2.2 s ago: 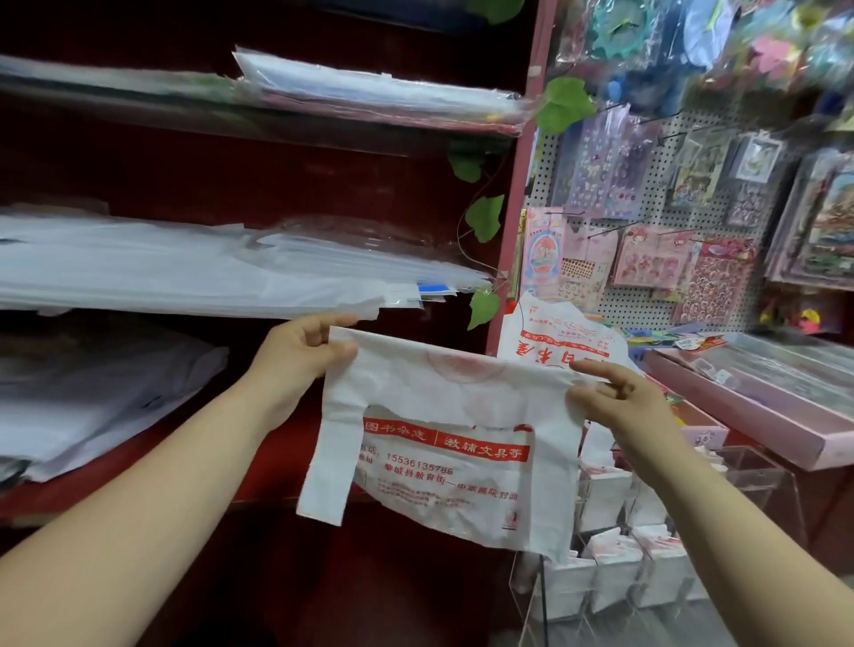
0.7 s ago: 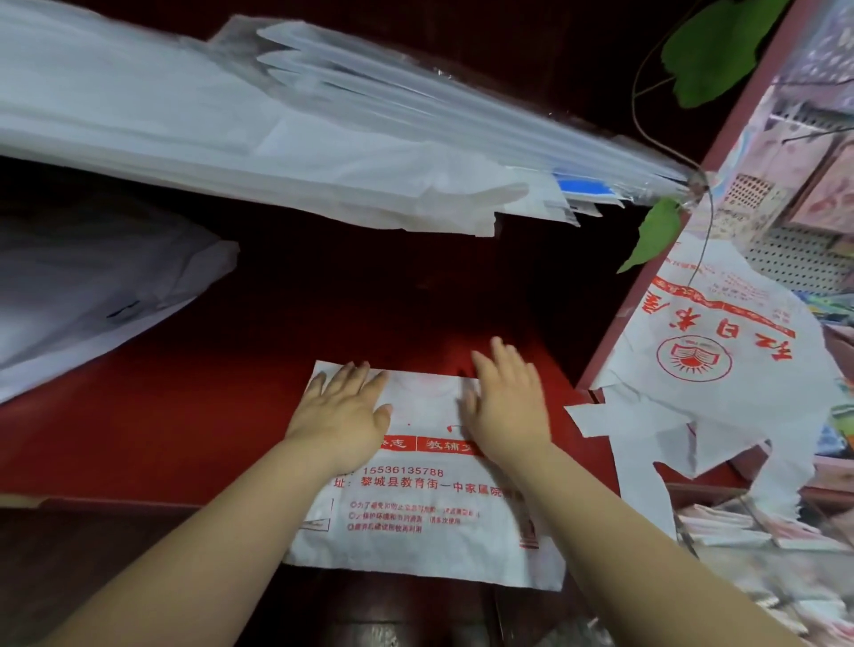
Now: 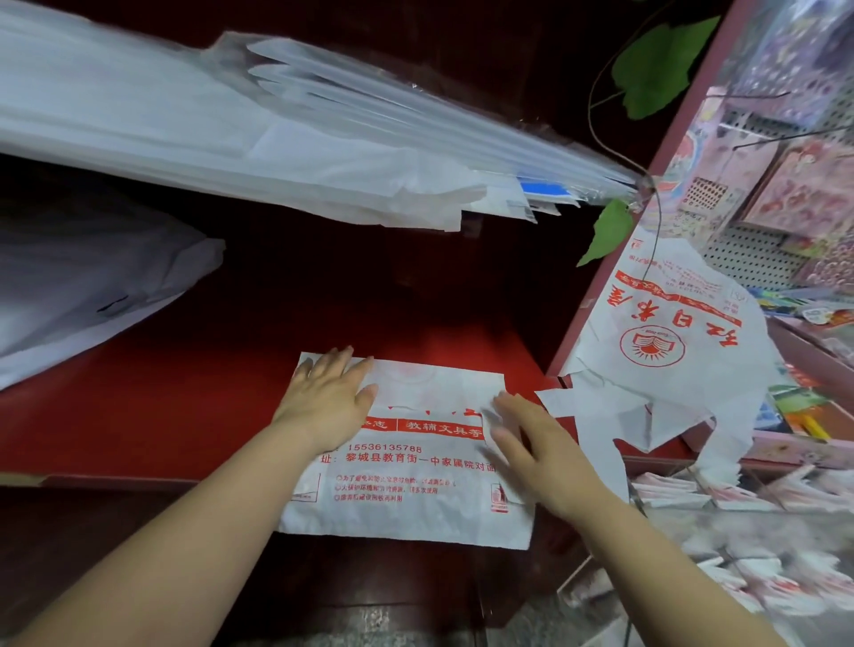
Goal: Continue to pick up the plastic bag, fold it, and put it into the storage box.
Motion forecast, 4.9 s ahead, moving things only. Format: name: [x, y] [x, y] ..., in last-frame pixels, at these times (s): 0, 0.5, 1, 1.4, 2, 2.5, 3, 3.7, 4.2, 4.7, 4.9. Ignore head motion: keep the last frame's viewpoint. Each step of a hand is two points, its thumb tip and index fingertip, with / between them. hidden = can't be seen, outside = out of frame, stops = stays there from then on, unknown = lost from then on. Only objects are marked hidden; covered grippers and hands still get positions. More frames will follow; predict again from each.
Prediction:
white plastic bag with red print: [411, 451] [398, 452] [397, 459] [412, 436] [414, 439] [412, 436] [392, 437] [399, 450] [408, 441] [425, 450] [435, 462]
left hand: [370, 374]/[372, 342] [286, 593]/[324, 452] [280, 517]/[300, 469] [280, 469]/[291, 477] [293, 395]/[290, 408] [318, 420]/[292, 377] [353, 431]/[335, 383] [352, 486]/[351, 404] [290, 534]/[322, 491] [414, 543]/[412, 537] [421, 567]/[420, 465]
right hand: [480, 420]/[487, 388] [513, 570]/[495, 470] [506, 533]/[503, 483] [536, 472]/[524, 487] [530, 416]/[529, 441] [513, 406]/[518, 424] [512, 382]/[520, 388] [492, 526]/[473, 407] [440, 557]/[449, 471] [419, 520]/[406, 494] [453, 501]/[434, 508]

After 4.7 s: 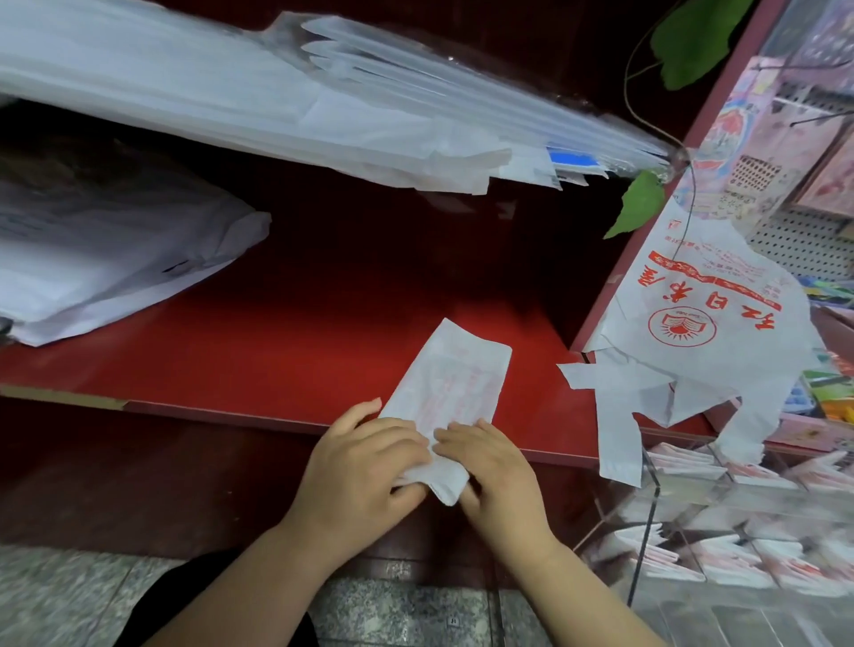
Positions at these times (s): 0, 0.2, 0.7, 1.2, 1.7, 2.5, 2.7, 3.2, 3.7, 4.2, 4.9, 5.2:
white plastic bag with red print: [444, 403] [453, 412] [470, 382] [448, 391] [449, 395] [457, 419] [460, 412] [450, 412] [451, 430] [657, 520] outside outside
left hand: [430, 478]/[429, 476] [435, 495]/[439, 412] [442, 408]/[432, 396] [436, 406]/[411, 369] [439, 446]/[434, 420] [437, 449]/[431, 437] [432, 409]/[397, 441] [434, 417]/[443, 392] [425, 435]/[430, 432] [629, 477]/[645, 503] outside outside
right hand: [437, 465]/[425, 442] [468, 449]/[450, 454] [504, 374]/[522, 405] [476, 378]/[491, 392] [482, 369]/[494, 356] [490, 449]/[470, 434] [501, 417]/[503, 426] [493, 399]/[486, 395] [464, 438]/[463, 395] [670, 525]/[689, 530] [833, 610]/outside [834, 623]/outside

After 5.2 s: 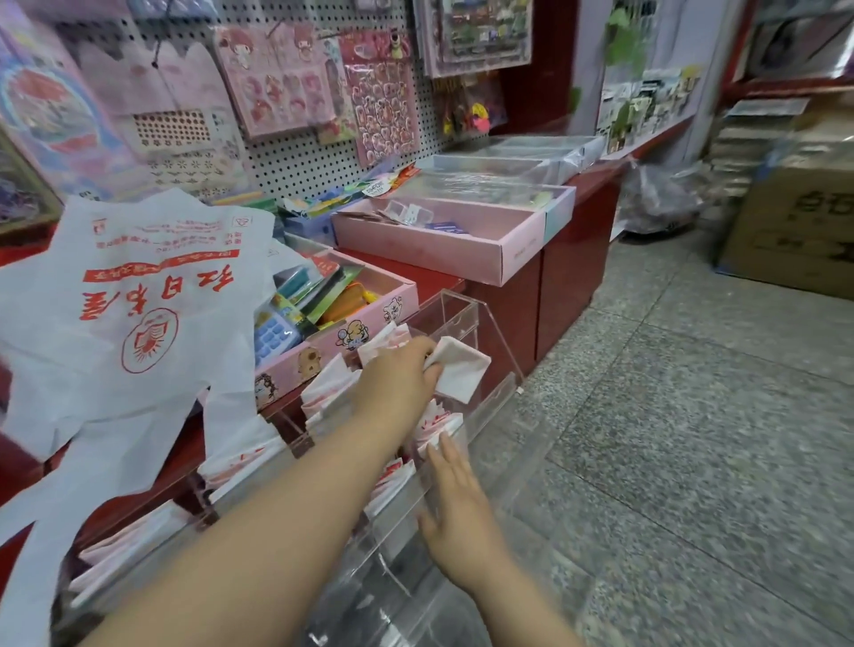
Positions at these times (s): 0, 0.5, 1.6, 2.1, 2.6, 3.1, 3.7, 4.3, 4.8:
white plastic bag with red print: [456, 367] [482, 389] [473, 401] [473, 401] [473, 401] [473, 401] hidden hidden hidden
white plastic bag with red print: [153, 310] [153, 310] [153, 310] [160, 300] [168, 298] [145, 336] outside outside outside
left hand: [434, 351]/[433, 344] [463, 384]/[469, 375] [292, 401]/[306, 405] [257, 330]/[212, 318] [204, 328]/[209, 338] outside outside outside outside
right hand: [422, 498]/[429, 421] [448, 499]/[442, 421] [334, 470]/[358, 378] [263, 504]/[277, 438] [270, 497]/[274, 427] [278, 442]/[303, 400] outside outside outside

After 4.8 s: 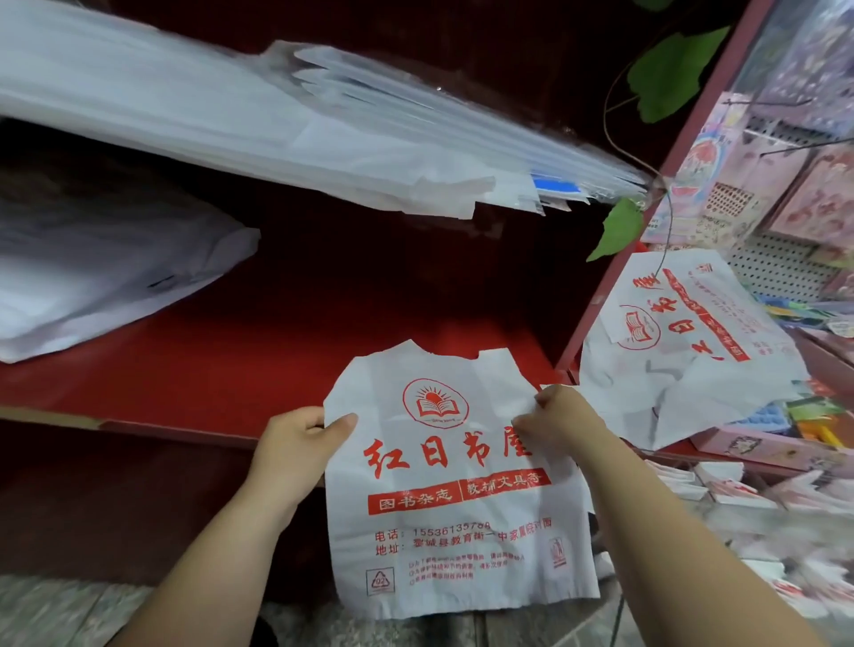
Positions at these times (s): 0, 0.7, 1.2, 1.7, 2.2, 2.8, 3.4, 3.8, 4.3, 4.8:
white plastic bag with red print: [456, 478] [491, 473] [489, 523] [476, 486] [451, 504] [418, 505] [421, 443] [417, 437] [427, 437] [433, 445]
left hand: [353, 411]/[354, 435] [363, 416]/[385, 404] [364, 393]/[381, 442] [382, 415]/[383, 417] [409, 412]/[408, 435] [343, 371]/[347, 389] [343, 333]/[335, 302] [376, 377]/[379, 345] [378, 378]/[386, 345] [383, 375]/[381, 345]
right hand: [515, 418]/[524, 419] [592, 436]/[579, 432] [620, 464]/[610, 489] [595, 446]/[592, 457] [491, 455]/[488, 412] [513, 450]/[541, 473] [513, 369]/[530, 396] [470, 353]/[482, 323] [482, 388]/[490, 362] [531, 563]/[518, 455]

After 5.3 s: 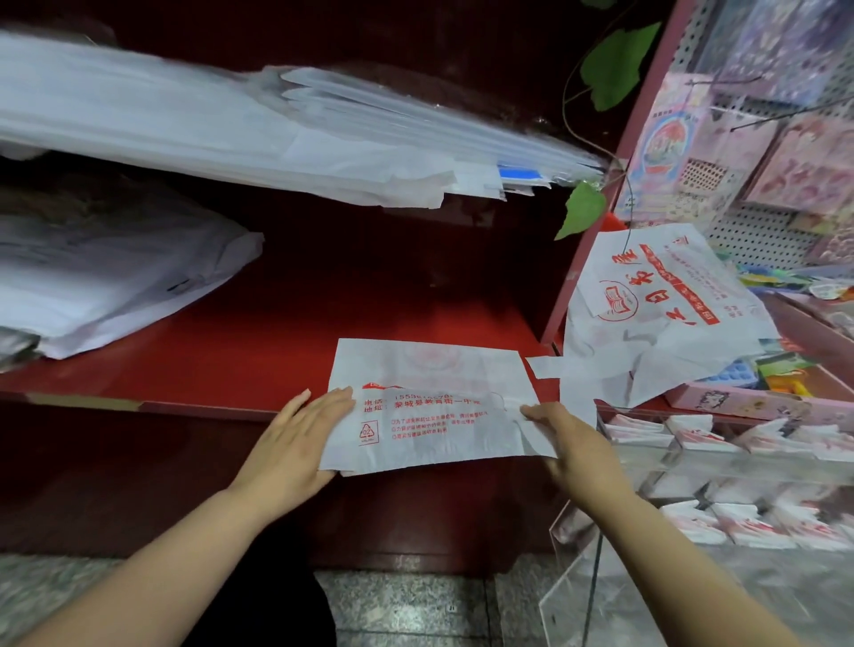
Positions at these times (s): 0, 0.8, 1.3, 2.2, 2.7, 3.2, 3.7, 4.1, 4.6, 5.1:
white plastic bag with red print: [434, 407] [432, 387] [429, 385] [427, 390] [425, 386] [426, 387] [422, 389] [381, 390] [397, 397] [436, 397]
left hand: [332, 490]/[352, 407] [315, 419]/[368, 390] [350, 412]/[342, 403] [342, 348]/[326, 306] [345, 355]/[318, 315] [383, 369]/[388, 336] [374, 373]/[371, 340] [326, 459]/[325, 356] [329, 433]/[342, 427] [404, 435]/[410, 387]
right hand: [537, 445]/[522, 403] [539, 411]/[525, 412] [528, 393]/[520, 399] [519, 373]/[525, 373] [516, 377]/[521, 379] [504, 388]/[518, 352] [484, 384]/[486, 358] [434, 429]/[450, 396] [397, 457]/[400, 403] [466, 413]/[449, 413]

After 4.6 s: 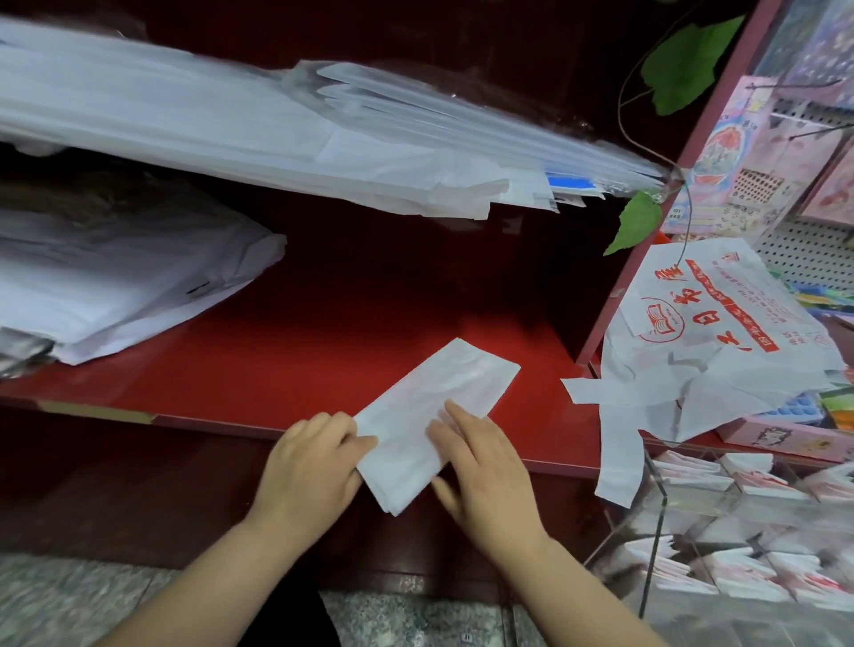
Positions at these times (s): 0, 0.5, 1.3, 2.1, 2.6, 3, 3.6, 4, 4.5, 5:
white plastic bag with red print: [427, 422] [471, 425] [447, 401] [443, 400] [470, 423] [469, 415] [467, 422] [469, 442] [606, 480] [851, 518]
left hand: [354, 461]/[367, 452] [437, 469]/[443, 413] [430, 426]/[414, 378] [449, 502]/[442, 426] [449, 450]/[454, 446] [443, 400]/[434, 414] [483, 450]/[458, 430] [446, 465]/[459, 447] [583, 468]/[599, 458] [825, 502]/[848, 512]
right hand: [425, 487]/[431, 428] [502, 442]/[483, 441] [461, 398]/[490, 405] [461, 415]/[461, 402] [509, 459]/[495, 442] [506, 406]/[509, 425] [503, 433]/[506, 407] [475, 475]/[475, 430] [614, 510]/[616, 485] [850, 553]/[843, 538]

